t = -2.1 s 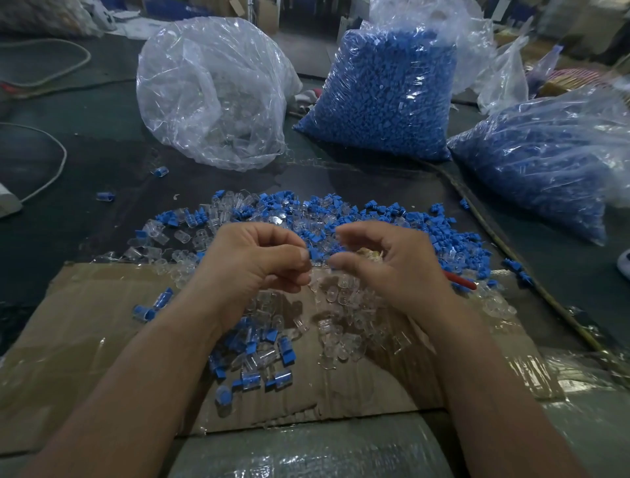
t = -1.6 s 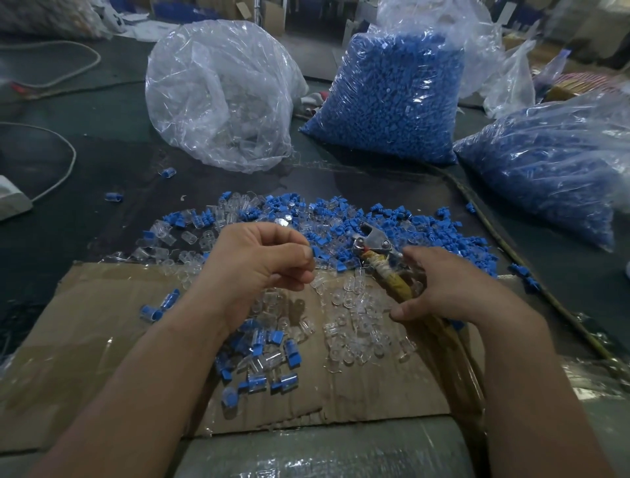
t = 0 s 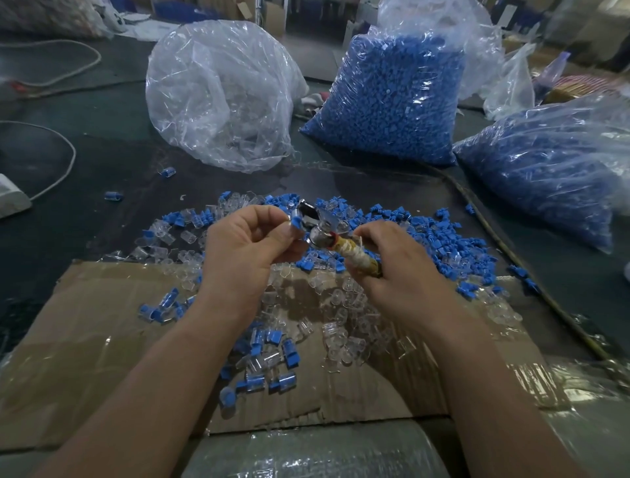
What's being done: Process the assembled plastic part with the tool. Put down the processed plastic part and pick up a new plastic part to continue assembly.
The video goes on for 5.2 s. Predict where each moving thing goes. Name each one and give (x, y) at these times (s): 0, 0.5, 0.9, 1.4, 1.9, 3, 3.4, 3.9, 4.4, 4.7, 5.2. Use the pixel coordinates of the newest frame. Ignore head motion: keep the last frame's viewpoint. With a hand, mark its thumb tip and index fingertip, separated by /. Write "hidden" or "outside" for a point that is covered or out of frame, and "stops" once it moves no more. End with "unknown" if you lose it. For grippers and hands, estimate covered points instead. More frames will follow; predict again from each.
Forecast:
pliers with red and taped yellow handles: (349, 248) (345, 251) (345, 251) (375, 248) (379, 260) (441, 270) stops
blue and clear plastic part: (296, 223) (296, 226) (297, 224) (281, 250) hidden hidden hidden hidden hidden hidden hidden
blue and clear plastic part: hidden hidden hidden hidden hidden (311, 267) (315, 261) (322, 254) (331, 244) (324, 251) (328, 252)
left hand: (299, 227)/(299, 223) (297, 231)/(299, 227) (299, 226)/(300, 224) (277, 245)/(284, 252) (288, 250)/(291, 251) (302, 268)/(318, 253) (300, 273)/(313, 239) (295, 256)/(297, 242) (315, 253)/(321, 240) (317, 253)/(328, 245) (321, 253)/(332, 243)
right hand: (342, 259)/(344, 235) (336, 264)/(344, 251) (336, 263)/(346, 258) (366, 259)/(378, 247) (365, 280)/(388, 248) (310, 264)/(308, 250) (323, 273)/(315, 266) (332, 252)/(319, 241) (334, 244)/(334, 229) (323, 253)/(322, 243) (325, 267)/(329, 247)

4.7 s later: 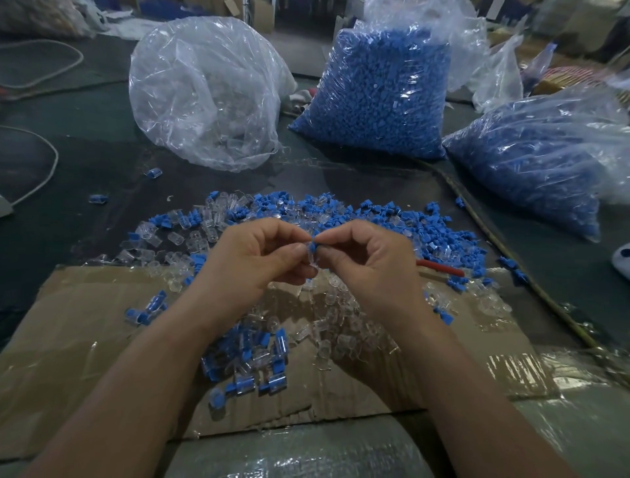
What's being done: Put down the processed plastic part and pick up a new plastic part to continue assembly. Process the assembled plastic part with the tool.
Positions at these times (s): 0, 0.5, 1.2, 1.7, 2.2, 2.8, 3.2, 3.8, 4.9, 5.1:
pliers with red and taped yellow handles: (428, 265) (428, 265) (428, 265) (428, 265) (428, 265) (428, 265) (428, 265) (428, 265) (378, 207) (353, 218)
blue and clear plastic part: (312, 248) (314, 249) (313, 264) (310, 260) (311, 261) (311, 259) (313, 262) hidden (290, 234) (287, 225)
left hand: (305, 251)/(315, 242) (307, 250)/(319, 240) (314, 274)/(317, 262) (307, 270)/(311, 264) (308, 271)/(308, 263) (311, 270)/(311, 263) (311, 274)/(314, 269) (305, 263)/(303, 260) (290, 242)/(286, 236) (287, 233)/(282, 227)
right hand: (311, 250)/(309, 240) (312, 264)/(315, 244) (300, 285)/(318, 249) (302, 271)/(298, 239) (304, 267)/(300, 239) (304, 269)/(302, 229) (305, 272)/(307, 233) (357, 250)/(370, 211) (381, 239)/(374, 213) (354, 243)/(361, 218)

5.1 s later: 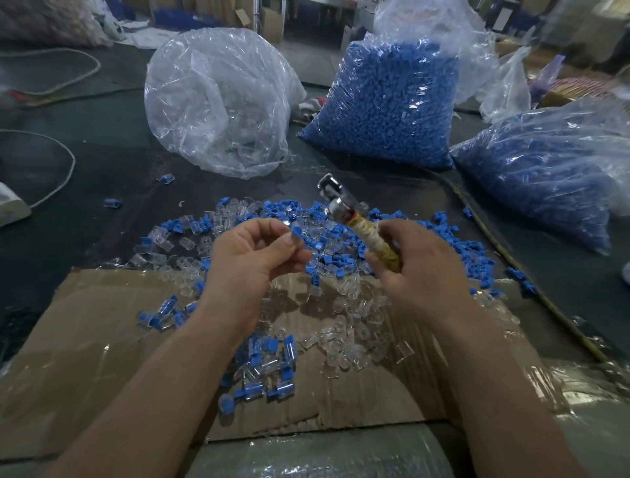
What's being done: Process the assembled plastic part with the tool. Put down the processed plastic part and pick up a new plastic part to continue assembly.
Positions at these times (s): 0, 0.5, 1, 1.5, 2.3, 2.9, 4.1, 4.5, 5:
pliers with red and taped yellow handles: (364, 229) (335, 251) (337, 254) (333, 253) (372, 254) (368, 264) (429, 284) stops
blue and clear plastic part: (296, 233) (283, 223) (287, 225) (282, 222) (293, 324) (320, 364) stops
left hand: (297, 241)/(292, 235) (285, 229)/(282, 225) (285, 231)/(288, 225) (283, 230)/(283, 225) (296, 316)/(300, 325) (313, 269)/(310, 260) (305, 278)/(311, 270) (314, 281)/(317, 256) (315, 280)/(322, 241)
right hand: (362, 252)/(370, 228) (336, 273)/(336, 221) (333, 273)/(337, 256) (331, 274)/(333, 256) (361, 272)/(383, 243) (353, 276)/(384, 251) (321, 268)/(307, 251) (309, 266)/(311, 251) (312, 262)/(319, 252)

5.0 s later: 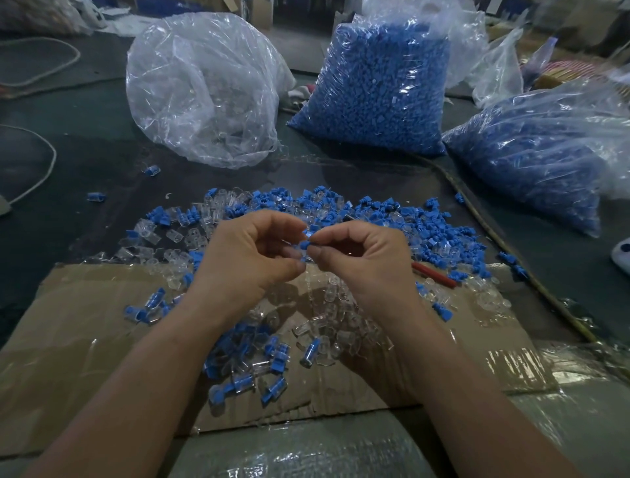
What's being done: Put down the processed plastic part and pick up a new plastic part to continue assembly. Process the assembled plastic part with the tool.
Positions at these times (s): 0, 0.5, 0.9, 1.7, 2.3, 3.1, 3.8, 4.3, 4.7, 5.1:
pliers with red and taped yellow handles: (423, 269) (423, 269) (423, 269) (423, 269) (423, 269) (423, 269) (378, 269) (373, 254) (368, 213) (328, 240)
blue and clear plastic part: (305, 246) (306, 252) (308, 254) (303, 260) (306, 254) (305, 255) hidden hidden (283, 227) (277, 217)
left hand: (305, 269)/(310, 228) (300, 265)/(312, 225) (304, 255)/(311, 224) (303, 265)/(299, 257) (305, 262)/(311, 258) (302, 265)/(305, 261) (298, 255)/(295, 250) (292, 249)/(290, 245) (280, 233)/(282, 230) (276, 223)/(278, 218)
right hand: (301, 251)/(306, 240) (300, 258)/(307, 248) (300, 269)/(301, 243) (293, 278)/(309, 252) (298, 267)/(293, 243) (296, 266)/(294, 241) (363, 302)/(378, 241) (380, 272)/(381, 238) (368, 236)/(368, 221) (334, 258)/(333, 220)

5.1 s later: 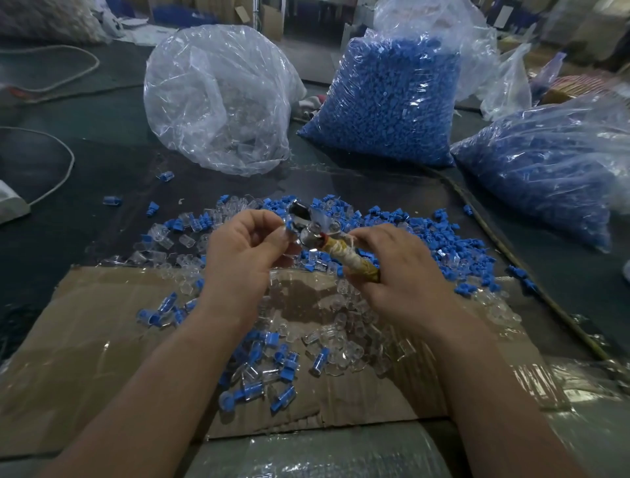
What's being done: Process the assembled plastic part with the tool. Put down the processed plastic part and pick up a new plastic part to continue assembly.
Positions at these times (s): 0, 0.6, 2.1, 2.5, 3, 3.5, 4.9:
pliers with red and taped yellow handles: (340, 250) (339, 253) (380, 256) (387, 266) (429, 285) stops
left hand: (288, 232)/(291, 227) (290, 231)/(293, 228) (307, 272)/(305, 282) (304, 264)/(305, 272) (310, 266)/(311, 274) (309, 267)/(311, 275) (310, 260)/(317, 235)
right hand: (344, 268)/(343, 230) (339, 269)/(346, 255) (363, 270)/(391, 265) (368, 269)/(394, 264) (332, 270)/(328, 261) (327, 268)/(325, 270) (325, 272)/(323, 265)

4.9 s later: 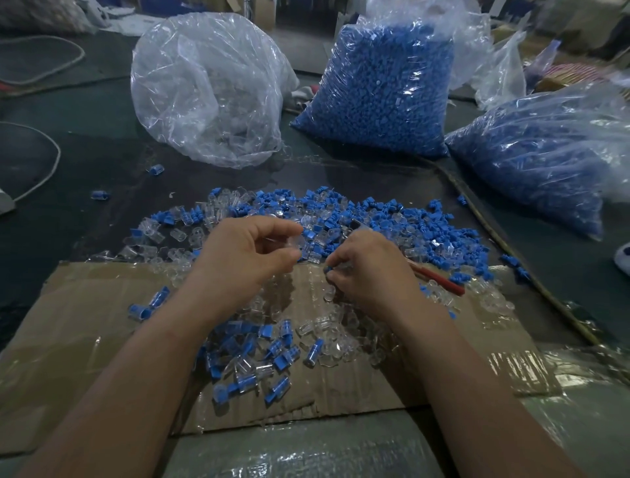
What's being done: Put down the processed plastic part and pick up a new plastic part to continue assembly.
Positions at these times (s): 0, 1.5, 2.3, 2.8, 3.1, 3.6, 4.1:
left hand: (303, 251)/(310, 225) (317, 272)/(320, 244) (309, 255)/(305, 250) (305, 265)/(303, 259) (306, 268)/(304, 262) (306, 271)/(309, 266) (305, 269)/(307, 266)
right hand: (319, 264)/(317, 256) (305, 260)/(304, 244) (306, 257)/(299, 238) (301, 264)/(296, 230) (301, 262)/(299, 228) (303, 265)/(303, 242) (304, 265)/(303, 243)

